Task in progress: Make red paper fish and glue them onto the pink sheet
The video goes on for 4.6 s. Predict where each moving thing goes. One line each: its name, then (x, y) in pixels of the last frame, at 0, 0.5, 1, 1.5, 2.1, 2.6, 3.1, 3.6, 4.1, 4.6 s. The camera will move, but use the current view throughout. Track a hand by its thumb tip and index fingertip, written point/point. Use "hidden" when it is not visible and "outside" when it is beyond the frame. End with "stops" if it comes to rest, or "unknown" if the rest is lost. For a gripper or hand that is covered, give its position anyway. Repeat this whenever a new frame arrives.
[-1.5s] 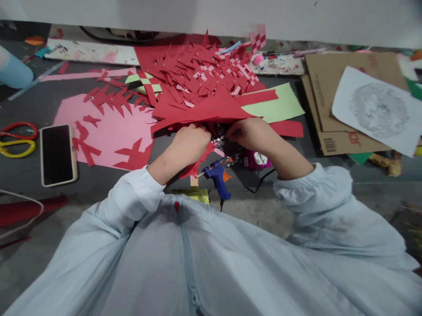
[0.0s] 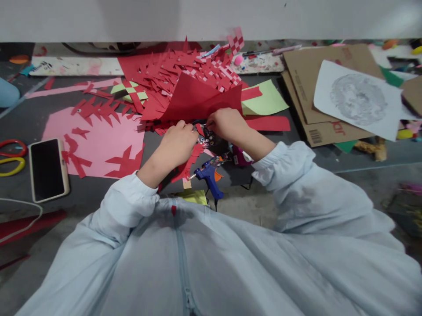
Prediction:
large red paper sheet: (198, 98) (198, 99) (197, 101) (192, 109) (192, 116) (199, 111) (193, 113) (198, 102) (192, 113) (194, 111)
left hand: (189, 142)/(192, 140) (186, 142)/(188, 139) (186, 143)/(187, 141) (184, 143)/(186, 142) (176, 159)/(182, 155) (179, 158)/(182, 159) (181, 156)/(181, 162) (181, 154)/(182, 162) (179, 156)/(181, 163) (180, 158)/(179, 165)
right hand: (211, 126)/(208, 127) (208, 128)/(207, 127) (209, 127)/(208, 130) (218, 128)/(217, 132) (215, 136)/(212, 138) (218, 128)/(218, 130) (217, 129)/(214, 133) (220, 129)/(217, 132) (221, 131)/(220, 133) (216, 129)/(214, 133)

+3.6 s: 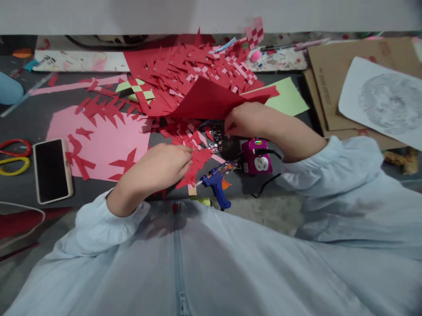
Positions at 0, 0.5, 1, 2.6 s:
large red paper sheet: (208, 102) (200, 114) (204, 112) hidden

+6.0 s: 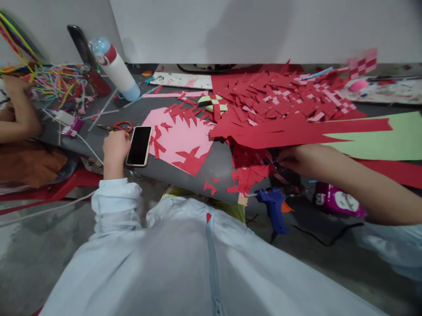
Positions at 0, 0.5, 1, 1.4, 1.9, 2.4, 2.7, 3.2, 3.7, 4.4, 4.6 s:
large red paper sheet: (274, 133) (274, 135) (270, 132) (268, 129) (279, 124) (272, 121) (277, 119) (282, 121) stops
red and yellow scissors: (119, 129) (118, 125) (111, 112) (110, 103) (112, 105) (112, 105) (112, 105) (112, 105) (112, 105) hidden hidden
left hand: (129, 139)/(130, 139) (122, 133)/(119, 133) (118, 114)/(115, 122) (121, 118)/(122, 118) (236, 157)/(230, 161) (261, 157)/(275, 152) (262, 155)/(270, 154) (268, 153)/(275, 153) (269, 149)/(277, 149) (269, 151)/(273, 150) (268, 150)/(272, 150)
right hand: (288, 161)/(277, 164) (282, 162)/(274, 165) (277, 158)/(270, 162) (272, 155)/(264, 159) (296, 150)/(283, 146) (296, 155)/(279, 151) (299, 153)/(282, 153) (305, 154)/(293, 156) (300, 155)/(296, 157) (308, 153)/(298, 153) (308, 152)/(292, 143)

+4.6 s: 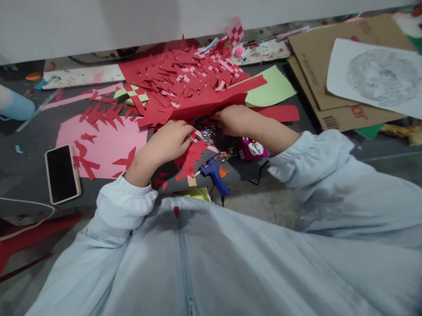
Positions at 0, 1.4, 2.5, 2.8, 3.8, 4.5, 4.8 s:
right hand: (222, 125)/(211, 120) (223, 126)/(212, 130) (223, 131)/(210, 134) (220, 129)/(207, 127) (221, 134)/(208, 137) stops

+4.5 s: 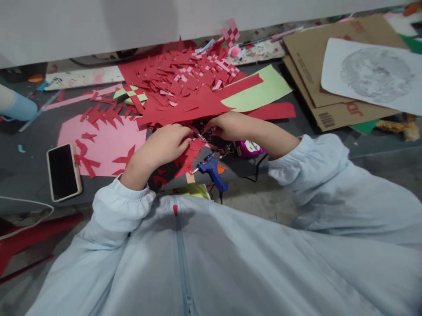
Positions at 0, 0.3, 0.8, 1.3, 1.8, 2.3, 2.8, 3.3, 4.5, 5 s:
large red paper sheet: (190, 106) (190, 106) (191, 106) (191, 104) (189, 107) (191, 115) (191, 124) stops
red paper fish with forked tail: (125, 160) (125, 160) (125, 160) (125, 160) (125, 160) (125, 160) (129, 170) (116, 173) (120, 180) (125, 178)
left hand: (188, 139)/(194, 137) (189, 140)/(193, 138) (188, 139)/(193, 137) (185, 140)/(187, 139) (183, 149)/(183, 150) (182, 196)/(187, 192) (147, 181)/(138, 167) (134, 175)/(134, 179) (124, 185)/(129, 176) (124, 184)/(132, 169)
right hand: (215, 133)/(203, 132) (217, 133)/(205, 135) (213, 133)/(198, 131) (209, 130)/(193, 130) (212, 140)/(200, 136) (208, 145)/(205, 146) (204, 158)/(201, 159) (180, 177)/(178, 180) (145, 179)/(145, 176) (140, 185)/(139, 183)

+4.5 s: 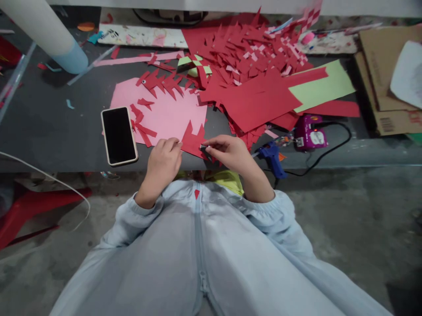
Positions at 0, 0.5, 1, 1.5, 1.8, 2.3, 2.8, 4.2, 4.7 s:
small googly eye: (203, 146) (201, 149) (204, 148) (209, 146) (212, 145) (219, 147) (219, 147) (226, 169) (235, 176)
left hand: (180, 152)/(183, 145) (178, 152)/(186, 138) (181, 149)/(187, 144) (181, 150)/(187, 136) (183, 149)/(191, 129) (184, 143)/(187, 122) (195, 154)/(196, 141) (204, 154)/(200, 133) (202, 151)/(197, 133)
right hand: (206, 149)/(201, 146) (201, 154)/(196, 153) (203, 153)/(198, 153) (209, 151)/(203, 150) (213, 150)/(207, 149) (220, 152)/(215, 149) (220, 151)/(215, 148) (227, 175)/(221, 170) (234, 184)/(229, 178)

